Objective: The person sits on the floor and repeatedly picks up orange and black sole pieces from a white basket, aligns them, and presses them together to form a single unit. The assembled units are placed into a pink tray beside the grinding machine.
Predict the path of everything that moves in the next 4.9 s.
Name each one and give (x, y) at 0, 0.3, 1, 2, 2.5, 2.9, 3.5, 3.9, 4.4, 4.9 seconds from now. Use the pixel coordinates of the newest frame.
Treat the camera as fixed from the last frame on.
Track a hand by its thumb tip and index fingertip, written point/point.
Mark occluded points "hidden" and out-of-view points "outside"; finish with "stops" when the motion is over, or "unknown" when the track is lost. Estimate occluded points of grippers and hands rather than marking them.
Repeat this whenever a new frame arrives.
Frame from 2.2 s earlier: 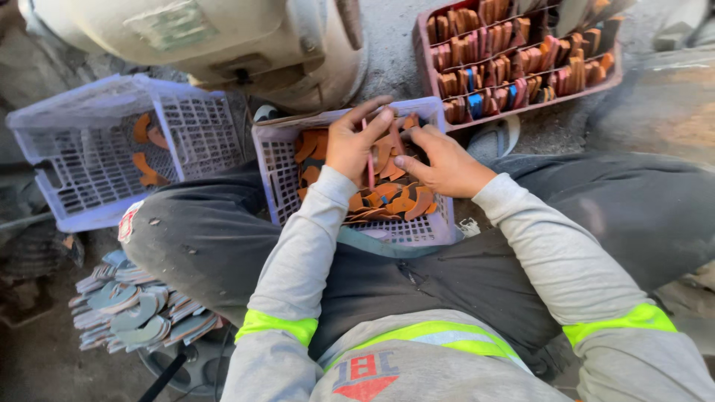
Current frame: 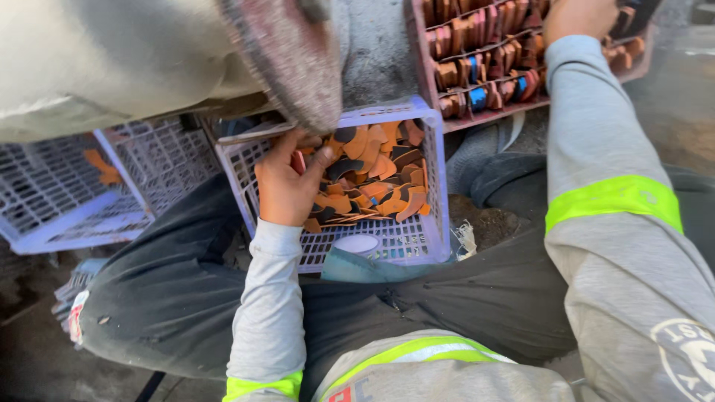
reddish-orange curved sole piece: (298, 162) (270, 201) (282, 201) (278, 125) (268, 129) stops
left hand: (327, 154)/(314, 139) (269, 143)/(271, 132) (273, 160)/(305, 138) (271, 124)/(258, 116) (255, 129)/(242, 129) (261, 134)/(255, 144) (310, 155)/(300, 154) (310, 157)/(303, 156) stops

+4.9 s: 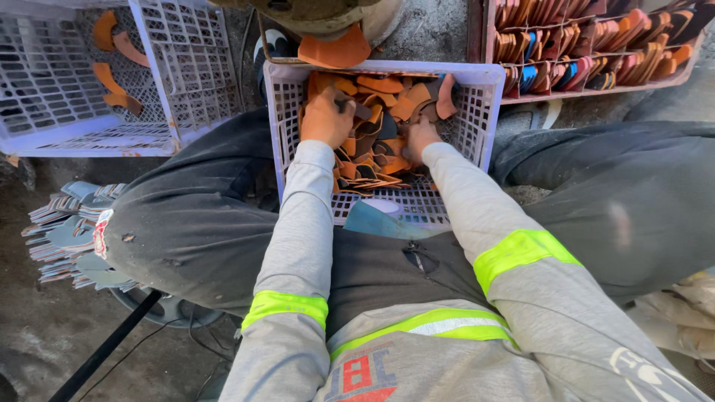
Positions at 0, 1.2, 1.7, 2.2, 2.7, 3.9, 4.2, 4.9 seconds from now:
stack of orange sole pieces: hidden (404, 136) (392, 114) (396, 108) (392, 110) (386, 105) (388, 105) (385, 112)
left hand: (352, 103)/(342, 98) (377, 121)/(381, 95) (369, 93)/(374, 69) (368, 90)/(377, 63) (362, 80)/(367, 71) (358, 79)/(365, 56) (358, 80)/(369, 56) (362, 78)/(366, 67)
right hand: (401, 144)/(408, 122) (417, 160)/(414, 137) (401, 156)/(397, 119) (402, 151)/(404, 115) (408, 140)/(400, 110) (392, 148)/(388, 103) (396, 148)/(408, 117) (398, 149)/(403, 133)

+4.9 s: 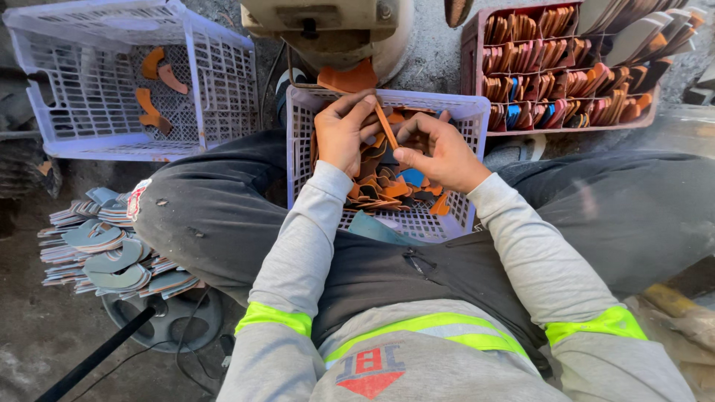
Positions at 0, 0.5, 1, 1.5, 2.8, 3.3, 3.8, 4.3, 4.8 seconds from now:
stack of orange sole pieces: (387, 126) (392, 128) (401, 120) (396, 124) (599, 50) hidden hidden hidden hidden
left hand: (369, 99)/(373, 91) (383, 100)/(389, 93) (395, 112)/(392, 103) (400, 115)/(393, 113) (420, 163)/(411, 147) (399, 157)/(391, 146) (406, 158)/(408, 155) (409, 173)/(418, 159) (419, 153)/(425, 113)
right hand: (397, 155)/(401, 143) (396, 163)/(409, 151) (397, 157)/(408, 149) (423, 119)/(423, 124) (613, 28)/(633, 19) unknown

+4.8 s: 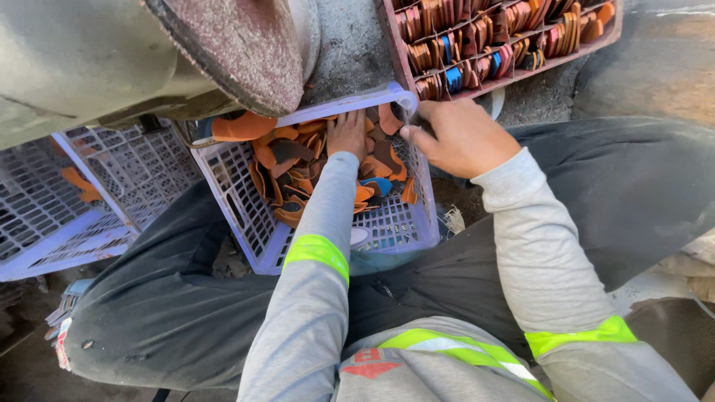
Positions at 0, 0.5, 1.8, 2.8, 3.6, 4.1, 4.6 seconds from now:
stack of orange and black sole pieces: hidden hidden hidden (329, 164) (434, 82) (453, 72) (370, 142)
left hand: (369, 144)/(361, 98) (329, 196)/(337, 176) (322, 176)/(324, 164) (309, 159)/(315, 155) (398, 113)/(376, 86) (389, 115)/(375, 112) (332, 183)/(316, 150)
right hand: (407, 133)/(424, 124) (381, 160)/(384, 155) (367, 152)/(382, 125) (345, 164)/(344, 155) (453, 96)/(449, 80) (469, 73)/(464, 62) (381, 145)/(381, 130)

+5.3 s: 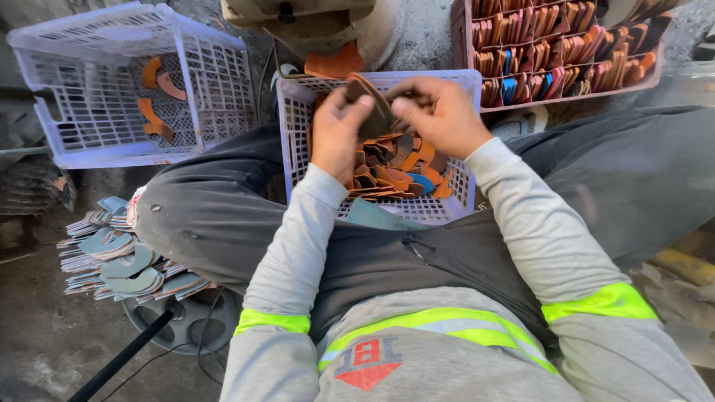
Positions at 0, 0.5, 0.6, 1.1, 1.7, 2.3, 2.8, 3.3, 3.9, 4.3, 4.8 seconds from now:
stack of orange and black sole pieces: (370, 105) (327, 98) (329, 94) (339, 95) (337, 94) (335, 95) (334, 93) (319, 90) (336, 99) (385, 110) (396, 92)
pale orange sole piece: hidden hidden hidden hidden hidden hidden hidden (386, 115) (415, 130) (398, 107) hidden
left hand: (364, 100)/(365, 90) (334, 89)/(330, 80) (339, 89)/(334, 78) (353, 90)/(345, 81) (352, 92)/(344, 85) (348, 96)/(341, 87) (348, 91)/(340, 84) (334, 90)/(325, 81) (345, 89)/(335, 72) (383, 93)/(390, 77) (375, 79)/(394, 62)
right hand: (402, 109)/(396, 98) (395, 125)/(411, 107) (373, 143)/(395, 113) (358, 182)/(349, 158) (330, 163)/(330, 152) (389, 123)/(397, 99) (361, 122)/(383, 99) (382, 131)/(386, 113) (420, 146)/(412, 116) (398, 134)/(404, 107) (399, 128)/(404, 96)

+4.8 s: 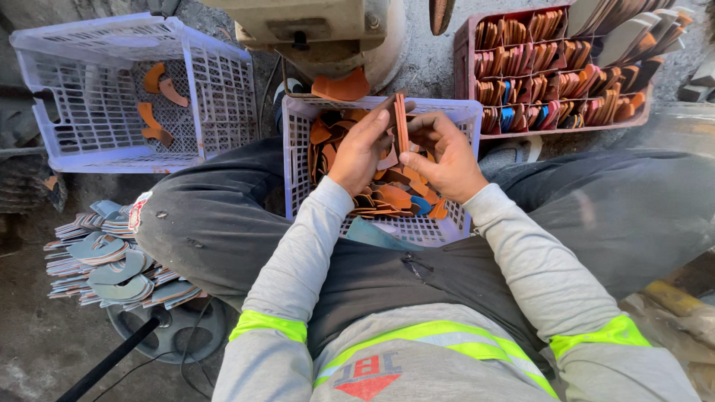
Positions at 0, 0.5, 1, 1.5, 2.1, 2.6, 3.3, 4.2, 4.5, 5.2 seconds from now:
stack of orange and black sole pieces: (401, 124) (399, 122) (379, 142) (354, 140) (352, 139) (338, 132) (313, 129) (281, 128) (274, 122) (281, 92)
left hand: (382, 112)/(401, 94) (392, 116)/(391, 91) (367, 110)/(371, 106) (352, 105)/(357, 101) (350, 108)/(353, 100) (332, 100)/(336, 92) (306, 97)/(312, 84) (274, 92)/(284, 84) (271, 90)/(280, 87) (284, 94)/(287, 95)
right hand: (402, 158)/(408, 129) (404, 151)/(408, 124) (413, 139)/(410, 127) (389, 220)/(390, 184) (395, 191)/(392, 168) (400, 151)/(394, 127) (422, 175)/(417, 153) (430, 175)/(433, 159) (366, 153)/(370, 139) (435, 176)/(439, 168)

